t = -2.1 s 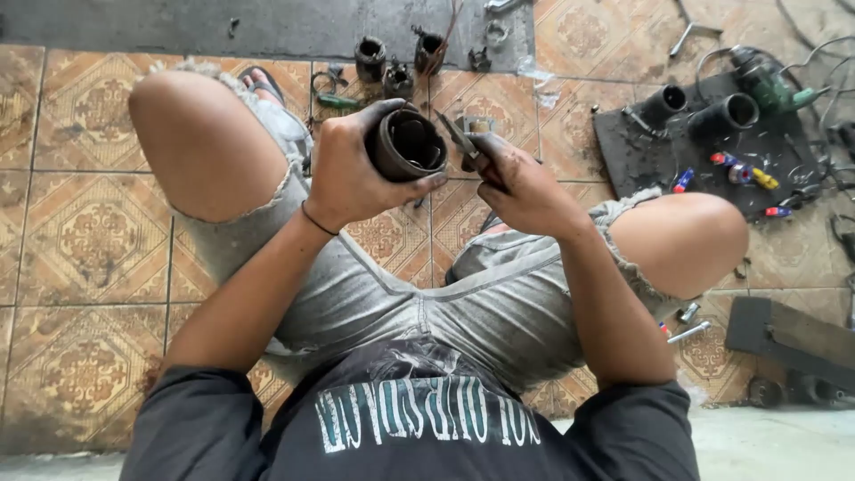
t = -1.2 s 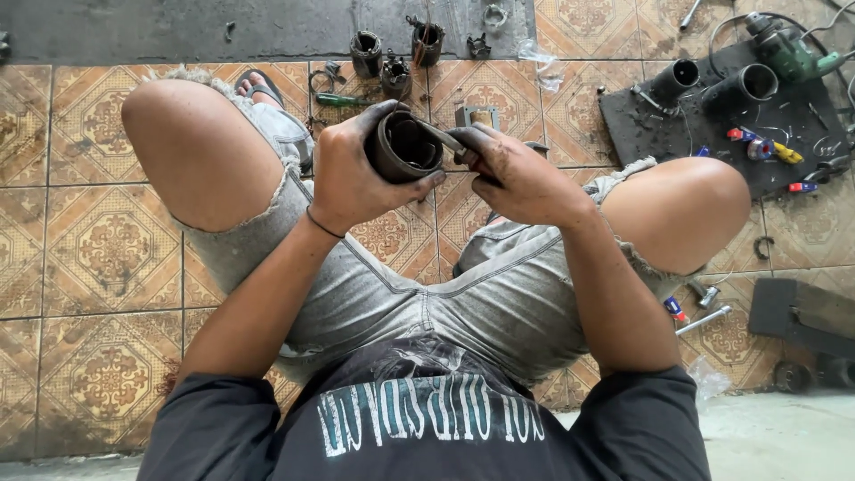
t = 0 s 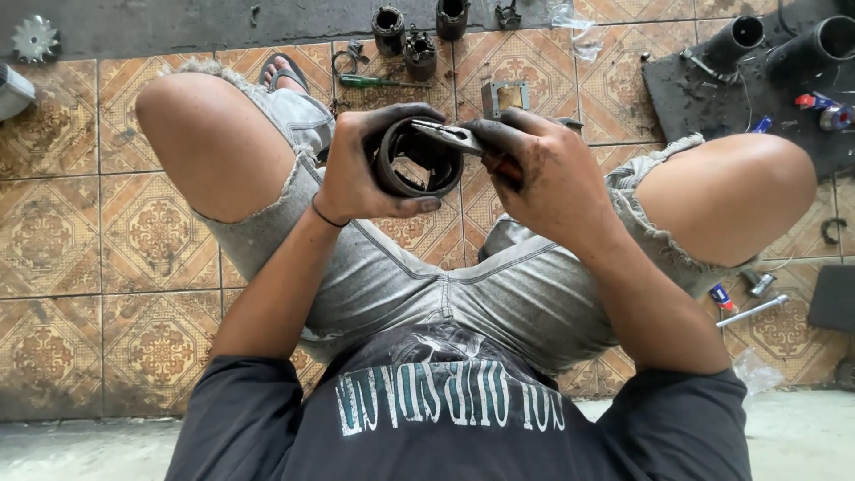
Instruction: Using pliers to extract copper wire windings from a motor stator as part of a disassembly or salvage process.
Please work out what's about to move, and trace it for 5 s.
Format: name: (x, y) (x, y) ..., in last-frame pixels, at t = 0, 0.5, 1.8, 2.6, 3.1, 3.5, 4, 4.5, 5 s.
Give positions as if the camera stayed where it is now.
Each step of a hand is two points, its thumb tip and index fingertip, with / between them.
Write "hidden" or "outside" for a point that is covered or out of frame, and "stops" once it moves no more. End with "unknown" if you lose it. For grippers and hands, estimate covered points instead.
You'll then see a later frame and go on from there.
left hand: (447, 203)/(442, 122) (454, 212)/(447, 126) (418, 241)/(420, 139) (399, 233)/(431, 134) (430, 131)/(448, 112) (416, 81)/(419, 80) (316, 46)/(367, 38) (313, 45)/(364, 32) (345, 52)/(367, 44)
right hand: (495, 166)/(484, 164) (502, 183)/(485, 167) (451, 239)/(457, 236) (444, 225)/(433, 233) (439, 184)/(438, 205) (431, 185)/(432, 205) (396, 203)/(411, 233) (447, 225)/(480, 227) (426, 174)/(419, 175)

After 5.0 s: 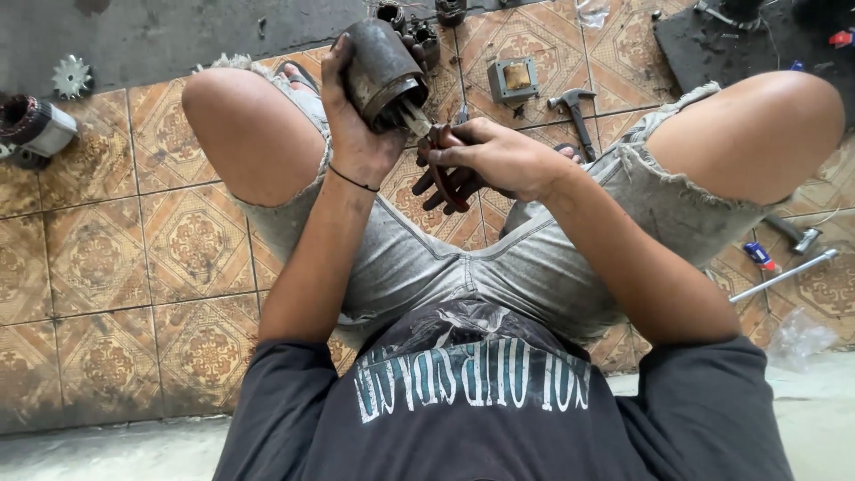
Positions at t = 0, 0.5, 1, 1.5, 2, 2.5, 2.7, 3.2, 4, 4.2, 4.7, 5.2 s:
left hand: (344, 42)/(365, 33) (352, 52)/(381, 38) (285, 26)/(302, 10) (291, 37)/(348, 14) (318, 41)/(367, 23) (349, 49)/(387, 26) (337, 41)/(379, 22) (328, 46)/(358, 28) (428, 114)/(382, 46) (439, 129)/(389, 49) (451, 155)/(405, 69) (453, 159)/(414, 74)
right hand: (433, 153)/(428, 156) (415, 146)/(429, 163) (422, 208)/(426, 226) (498, 208)/(497, 212) (423, 147)/(427, 143) (433, 177)/(430, 193) (455, 204)/(453, 214) (446, 263)/(437, 249) (526, 184)/(512, 134) (526, 158)/(509, 111) (555, 136)/(518, 78) (554, 145)/(516, 78)

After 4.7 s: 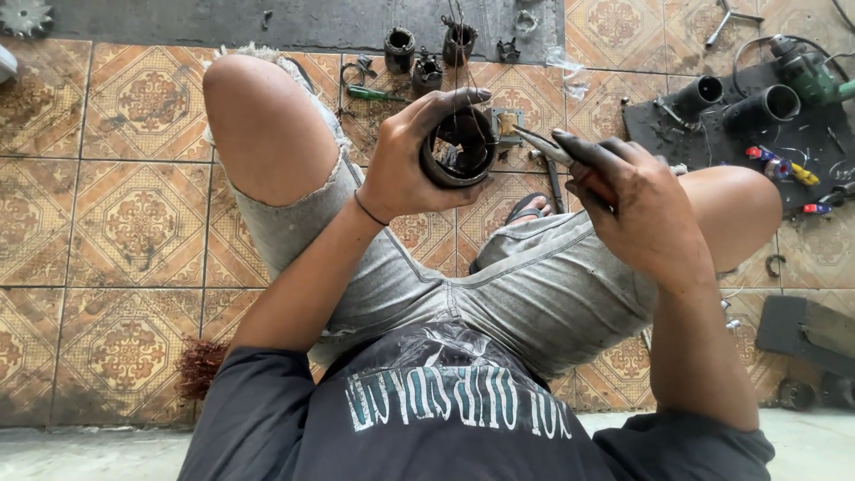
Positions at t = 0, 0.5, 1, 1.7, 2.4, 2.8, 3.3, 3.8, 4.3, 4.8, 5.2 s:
left hand: (488, 184)/(468, 98) (490, 187)/(477, 105) (489, 191)/(471, 107) (481, 201)/(473, 119) (487, 197)/(479, 99) (485, 183)/(480, 95) (462, 220)/(454, 112) (476, 213)/(471, 122) (468, 214)/(463, 116) (466, 215)/(464, 117) (453, 224)/(459, 131)
right hand: (579, 185)/(558, 129) (578, 192)/(558, 129) (565, 194)/(536, 138) (536, 222)/(504, 165) (567, 182)/(531, 150) (555, 173)/(510, 141) (556, 239)/(504, 194) (555, 188)/(500, 154) (558, 187)/(489, 147) (547, 184)/(486, 145) (541, 231)/(481, 193)

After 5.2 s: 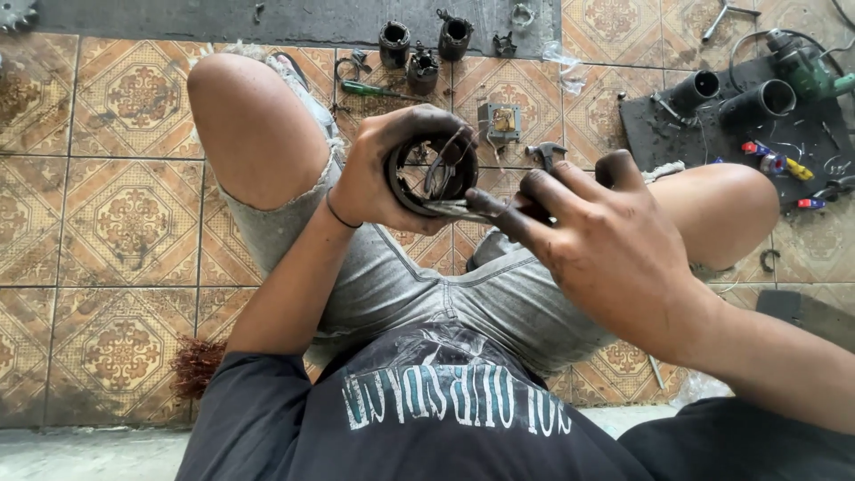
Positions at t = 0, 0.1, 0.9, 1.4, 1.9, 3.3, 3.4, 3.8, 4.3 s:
left hand: (451, 221)/(457, 126) (449, 222)/(454, 123) (311, 85)/(379, 44) (312, 83)/(376, 47) (290, 100)/(357, 44) (268, 86)/(313, 24) (253, 69)/(331, 21) (274, 85)/(366, 36) (316, 74)/(385, 43)
right hand: (540, 227)/(479, 190) (542, 221)/(471, 189) (442, 220)/(427, 207) (428, 214)/(416, 208) (408, 238)/(404, 236) (399, 256)/(400, 228) (399, 256)/(402, 222) (475, 225)/(466, 189) (464, 194)/(439, 142)

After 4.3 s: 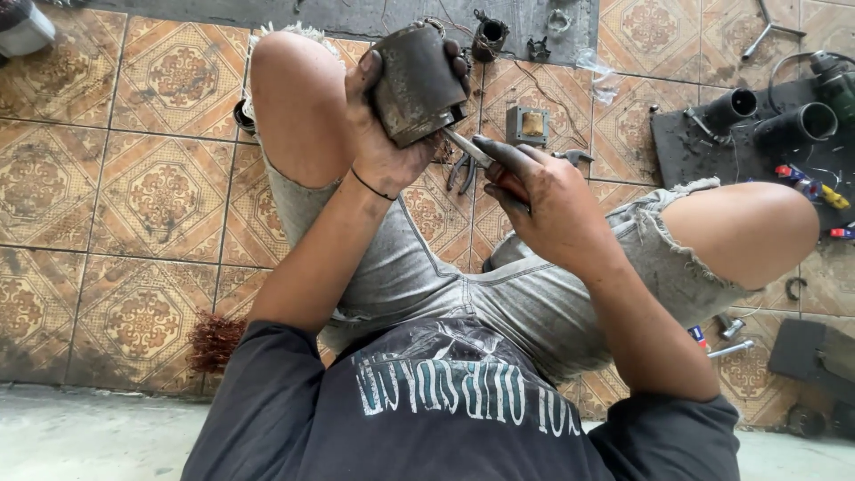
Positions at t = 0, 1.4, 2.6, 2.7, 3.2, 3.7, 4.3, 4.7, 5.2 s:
left hand: (368, 60)/(435, 36) (514, 202)/(509, 105) (505, 204)/(520, 78) (506, 202)/(515, 88) (495, 175)/(475, 75) (509, 178)/(511, 91) (498, 222)/(518, 123) (498, 200)/(497, 110) (495, 201)/(490, 111)
right hand: (497, 191)/(478, 137) (586, 191)/(546, 145) (717, 90)/(745, 18) (758, 97)/(764, 52) (582, 218)/(558, 196) (524, 212)/(505, 209) (835, 115)/(820, 145) (539, 218)/(538, 180) (510, 195)/(512, 158)

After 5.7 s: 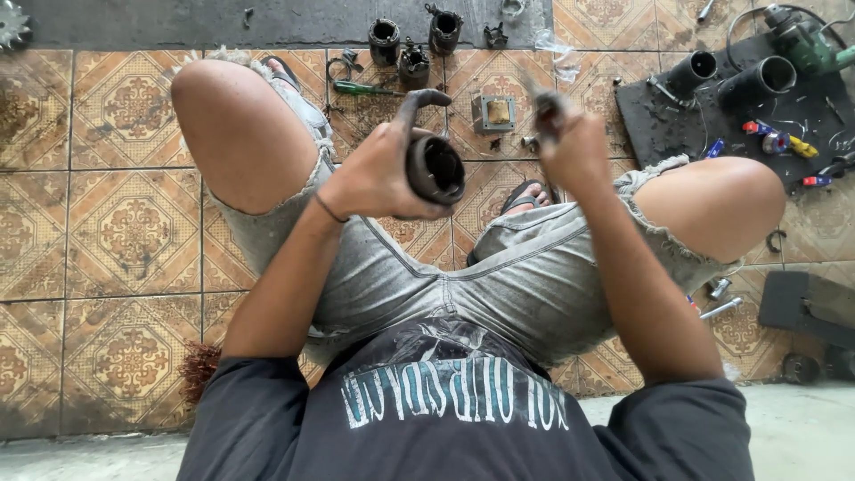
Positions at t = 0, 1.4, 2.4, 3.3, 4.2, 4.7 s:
left hand: (448, 220)/(448, 103) (425, 183)/(433, 93) (366, 104)/(371, 58) (345, 67)/(383, 67) (282, 64)/(330, 52) (295, 65)/(331, 56)
right hand: (534, 146)/(542, 142) (496, 154)/(474, 120) (523, 191)/(508, 145) (399, 144)/(399, 164) (446, 221)/(428, 207) (414, 163)/(407, 148)

